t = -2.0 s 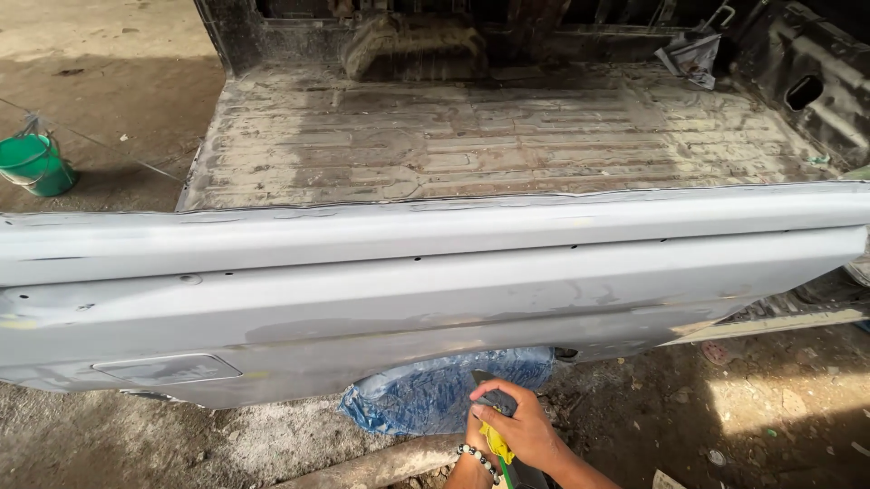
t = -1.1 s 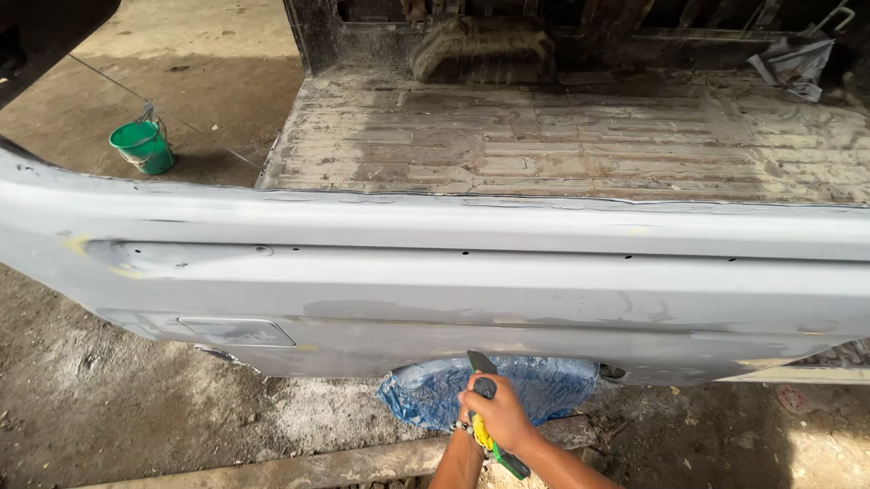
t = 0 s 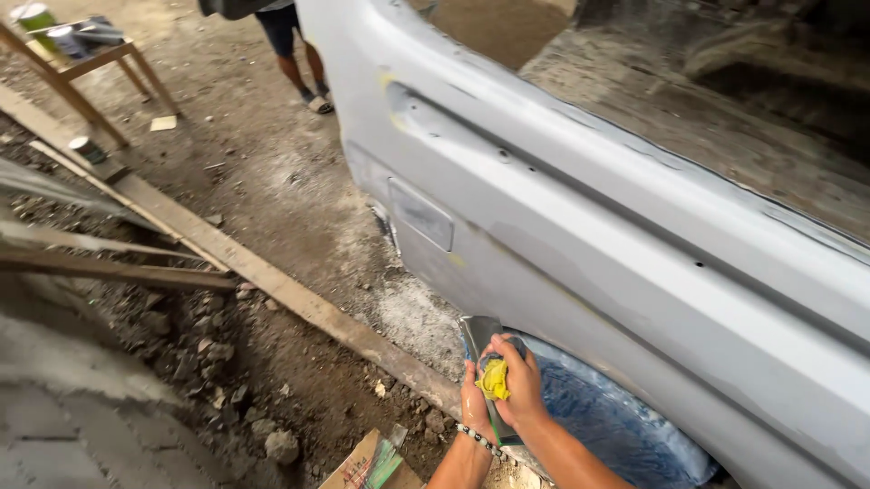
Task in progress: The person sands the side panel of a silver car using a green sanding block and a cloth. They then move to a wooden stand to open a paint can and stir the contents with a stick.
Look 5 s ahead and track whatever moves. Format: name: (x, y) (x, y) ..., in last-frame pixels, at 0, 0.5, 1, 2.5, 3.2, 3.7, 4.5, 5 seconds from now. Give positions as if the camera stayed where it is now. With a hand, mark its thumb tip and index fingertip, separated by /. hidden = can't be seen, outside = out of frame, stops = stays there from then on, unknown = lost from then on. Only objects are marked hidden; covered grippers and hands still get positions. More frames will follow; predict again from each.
green and black sanding block: (491, 383) (466, 382) (495, 383) (529, 397) (553, 426) (488, 388) (283, 264) (165, 162)
yellow and grey cloth bundle: (493, 376) (445, 367) (491, 364) (517, 410) (548, 428) (484, 386) (255, 252) (154, 153)
left hand: (471, 361)/(501, 344) (443, 355)/(466, 347) (474, 351)/(497, 349) (521, 383)/(534, 386) (544, 401)/(557, 403) (478, 365)/(492, 363) (272, 251)/(284, 246) (149, 151)/(161, 147)
right hand: (501, 340)/(500, 348) (449, 332)/(444, 337) (482, 346)/(473, 334) (527, 387)/(525, 368) (560, 405)/(573, 418) (492, 356)/(494, 356) (251, 243)/(252, 231) (145, 144)/(155, 140)

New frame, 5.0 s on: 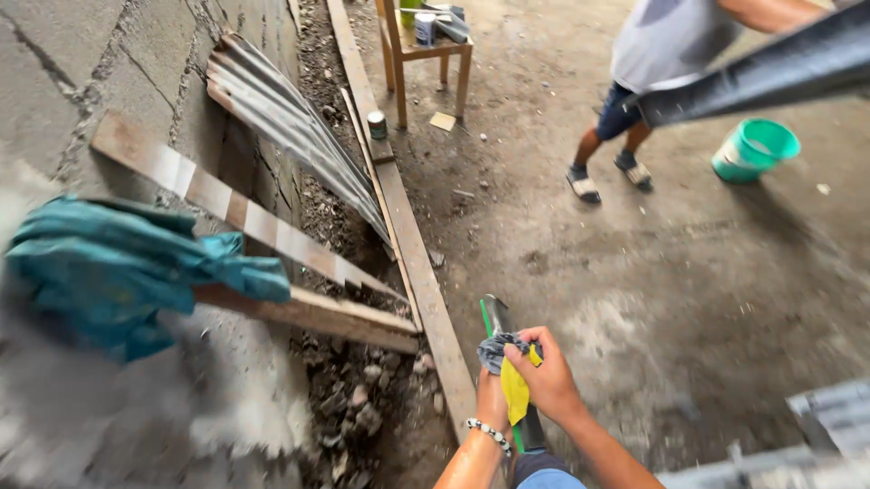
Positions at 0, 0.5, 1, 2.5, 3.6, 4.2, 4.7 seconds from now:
green and black sanding block: (511, 376) (476, 146) (479, 46) outside outside outside outside
yellow and grey cloth bundle: (511, 369) (474, 119) (478, 19) outside outside outside outside
left hand: (501, 350)/(515, 345) (463, 150)/(472, 149) (469, 55)/(478, 57) (428, 9)/(435, 10) outside outside outside/(458, 3)
right hand: (509, 353)/(519, 345) (471, 120)/(470, 117) (476, 30)/(477, 26) (447, 2)/outside outside outside (452, 7)/outside

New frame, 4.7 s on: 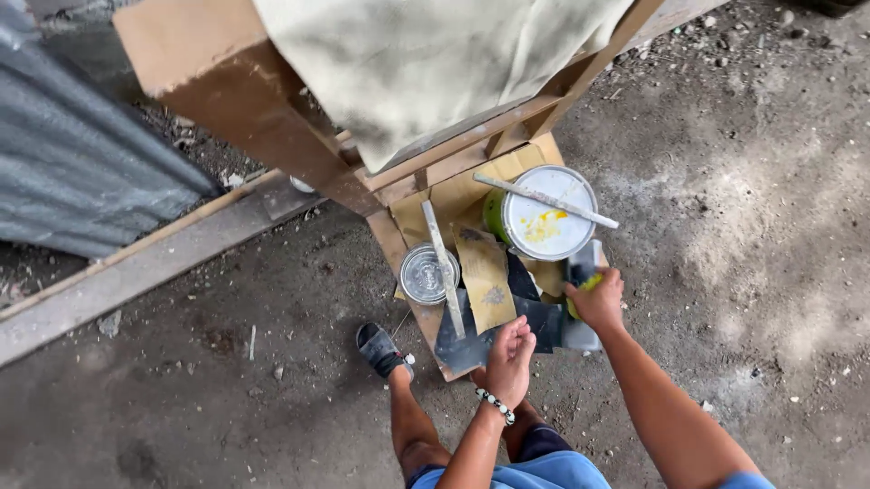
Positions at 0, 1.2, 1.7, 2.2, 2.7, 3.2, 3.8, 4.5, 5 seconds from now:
flat stirring stick: (443, 269) (487, 293) (489, 307) (486, 310) (488, 307) (489, 304) (477, 282) (541, 295) (532, 280)
small round metal can lid: (428, 274) (428, 274) (428, 274) (428, 274) (429, 268) (430, 269) (399, 215) (419, 214) (419, 214)
left hand: (529, 336)/(523, 320) (458, 289)/(408, 247) (453, 288)/(405, 247) (452, 287)/(405, 247) (452, 286)/(405, 246) (451, 285)/(401, 243) (382, 203)/(391, 209) (449, 322)/(428, 308) (482, 320)/(456, 299)
right hand: (565, 291)/(604, 274) (508, 331)/(511, 313) (513, 346)/(510, 320) (510, 345)/(506, 320) (509, 344)/(506, 321) (512, 339)/(510, 318) (497, 322)/(496, 300) (519, 325)/(531, 312) (502, 314)/(530, 285)

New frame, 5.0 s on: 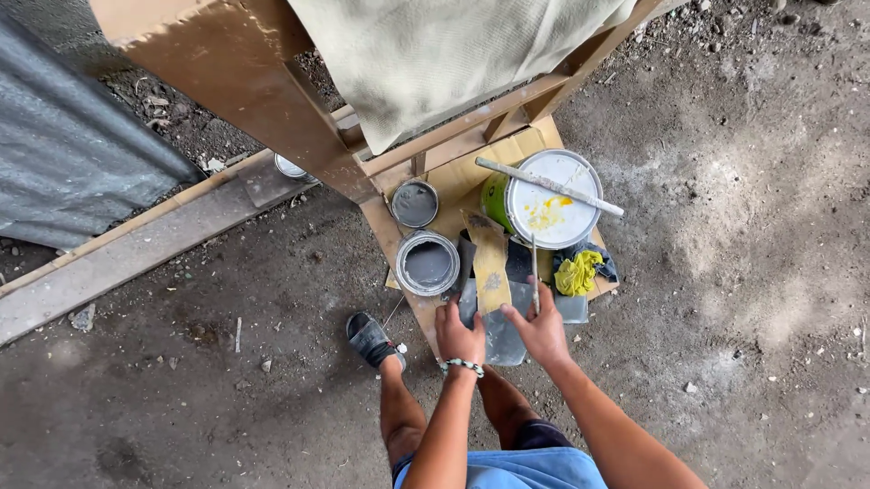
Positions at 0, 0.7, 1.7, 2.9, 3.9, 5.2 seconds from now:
flat stirring stick: (534, 274) (502, 269) (487, 280) stops
dark grey and tan sandpaper sheets: (495, 307) (496, 313) (482, 323) (490, 344) stops
stained metal putty spreader: hidden (460, 289) (372, 385) (428, 381) (392, 361) (372, 369)
stained metal putty spreader: hidden hidden (395, 366) (437, 372) (418, 398) hidden
left hand: (482, 316)/(456, 294) (467, 291)/(436, 278) (358, 412)/(358, 402) (473, 418)/(380, 350) (383, 371)/(395, 319) (352, 378)/(385, 353)
right hand: (504, 309)/(532, 280) (492, 310)/(497, 304) (473, 308)/(506, 277) (458, 379)/(441, 374) (433, 428)/(408, 387) (397, 414)/(375, 383)

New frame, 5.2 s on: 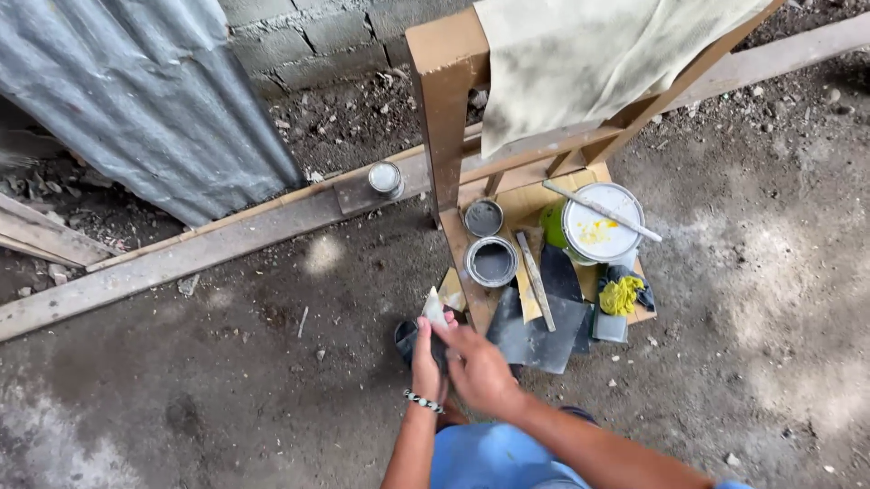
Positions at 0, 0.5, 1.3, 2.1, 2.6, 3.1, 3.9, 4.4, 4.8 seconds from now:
flat stirring stick: (536, 281) (536, 281) (536, 281) (536, 281) (536, 281) (536, 281) (536, 281) (541, 273) (511, 292)
stained metal putty spreader: (435, 322) (426, 355) (410, 326) (402, 336) (383, 333) (433, 352) (476, 329) (482, 322) (473, 313)
stained metal putty spreader: hidden (444, 329) (400, 369) (401, 352) (398, 329) (466, 352) (568, 333) (558, 337) (580, 366)
left hand: (420, 323)/(445, 314) (391, 335)/(400, 325) (409, 323)/(434, 320) (422, 333)/(451, 328) (412, 329)/(433, 335) (420, 322)/(433, 333) (452, 312)/(452, 324) (457, 306)/(459, 317) (449, 302)/(448, 314)
right hand: (458, 343)/(444, 318) (452, 291)/(449, 298) (430, 389)/(412, 368) (435, 377)/(395, 355) (435, 338)/(409, 316) (485, 310)/(481, 316) (564, 296)/(554, 304) (542, 295)/(548, 296) (540, 321)/(542, 312)

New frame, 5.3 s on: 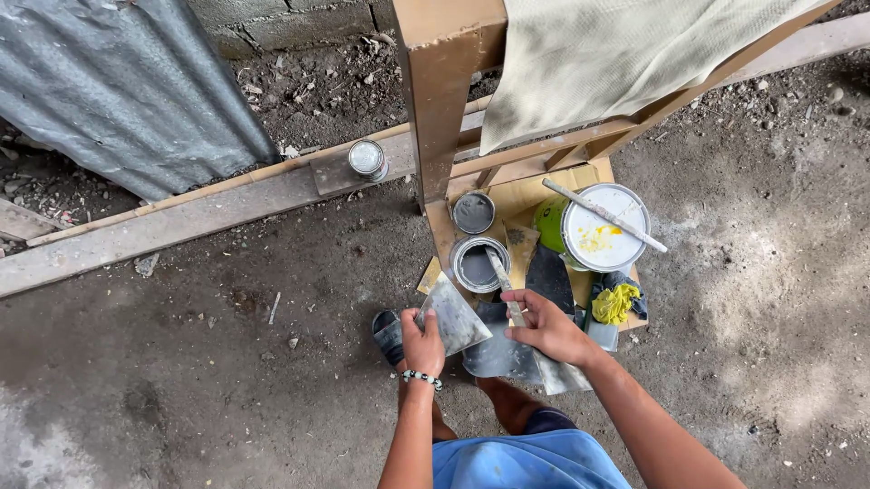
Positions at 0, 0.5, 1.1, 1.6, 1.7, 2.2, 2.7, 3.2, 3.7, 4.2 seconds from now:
flat stirring stick: (507, 289) (513, 290) (520, 289) (518, 293) (531, 296) (575, 319) (542, 364) (552, 368) (573, 321) (542, 291)
stained metal putty spreader: (453, 318) (454, 311) (453, 308) (453, 304) (452, 304) (453, 288) (469, 288) stops
stained metal putty spreader: (560, 369) (550, 360) (533, 357) (529, 358) (542, 355) (593, 383) (569, 445) (583, 453) (576, 400) (557, 378)
left hand: (430, 309)/(424, 313) (434, 305)/(423, 304) (435, 303)/(426, 303) (434, 301)/(424, 299) (432, 301)/(422, 299) (433, 283)/(425, 281) (445, 279)/(442, 279) (447, 281)/(444, 277) (437, 279)/(439, 277) (439, 276)/(444, 274)
right hand: (510, 332)/(503, 302) (506, 317)/(503, 286) (520, 297)/(515, 282) (523, 299)/(516, 283) (536, 300)/(527, 284) (589, 322)/(572, 297) (547, 382)/(532, 351) (563, 406)/(534, 375) (566, 337)/(548, 312) (551, 317)/(534, 336)

